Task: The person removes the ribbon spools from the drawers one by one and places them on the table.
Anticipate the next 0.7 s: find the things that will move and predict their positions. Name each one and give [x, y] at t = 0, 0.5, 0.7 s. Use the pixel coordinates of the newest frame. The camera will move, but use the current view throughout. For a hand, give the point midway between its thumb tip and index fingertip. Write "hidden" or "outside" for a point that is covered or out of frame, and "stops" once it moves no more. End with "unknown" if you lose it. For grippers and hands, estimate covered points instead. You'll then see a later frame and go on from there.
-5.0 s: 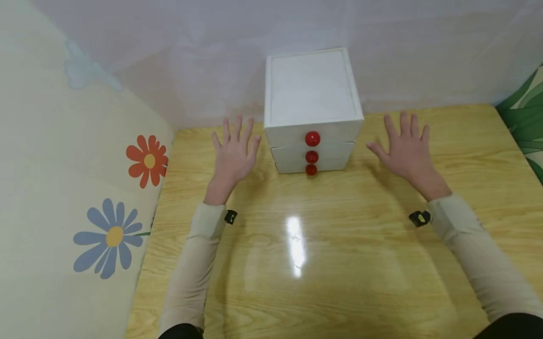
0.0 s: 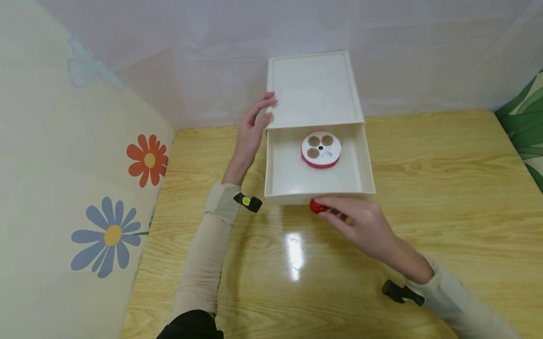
right hand: [309, 209] [322, 193] [320, 167]

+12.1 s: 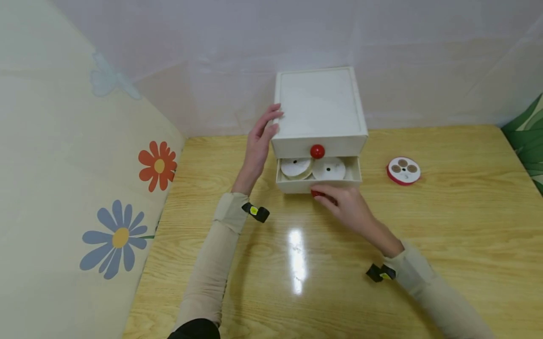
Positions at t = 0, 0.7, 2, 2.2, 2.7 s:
white drawer with red knob: [318, 177] [319, 187] stops
cream ribbon spool: [296, 168] [296, 168] [296, 168] [296, 168] [295, 183]
right hand: [304, 194] [306, 211] [305, 185] [300, 182] [293, 186]

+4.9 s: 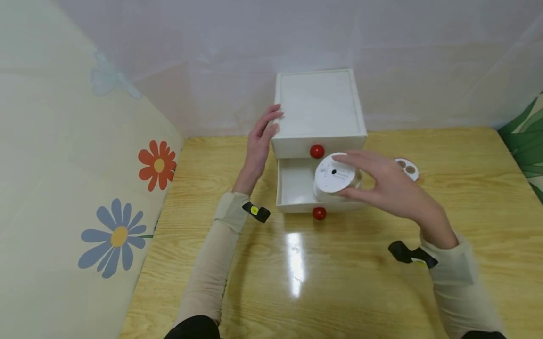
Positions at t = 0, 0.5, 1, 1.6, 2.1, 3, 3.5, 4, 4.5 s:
cream ribbon spool: [335, 174] [393, 157] [426, 156] [445, 168] [443, 173] [434, 177] stops
right hand: [328, 178] [386, 162] [417, 162] [436, 171] [435, 175] [424, 182] [417, 166] [385, 157] [347, 171]

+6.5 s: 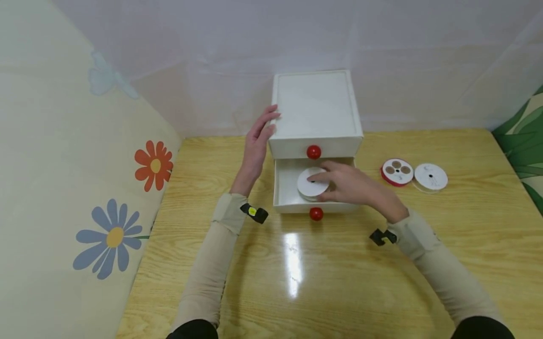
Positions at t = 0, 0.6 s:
white ribbon spool: [314, 184] [327, 179]
right hand: [304, 191] [319, 186]

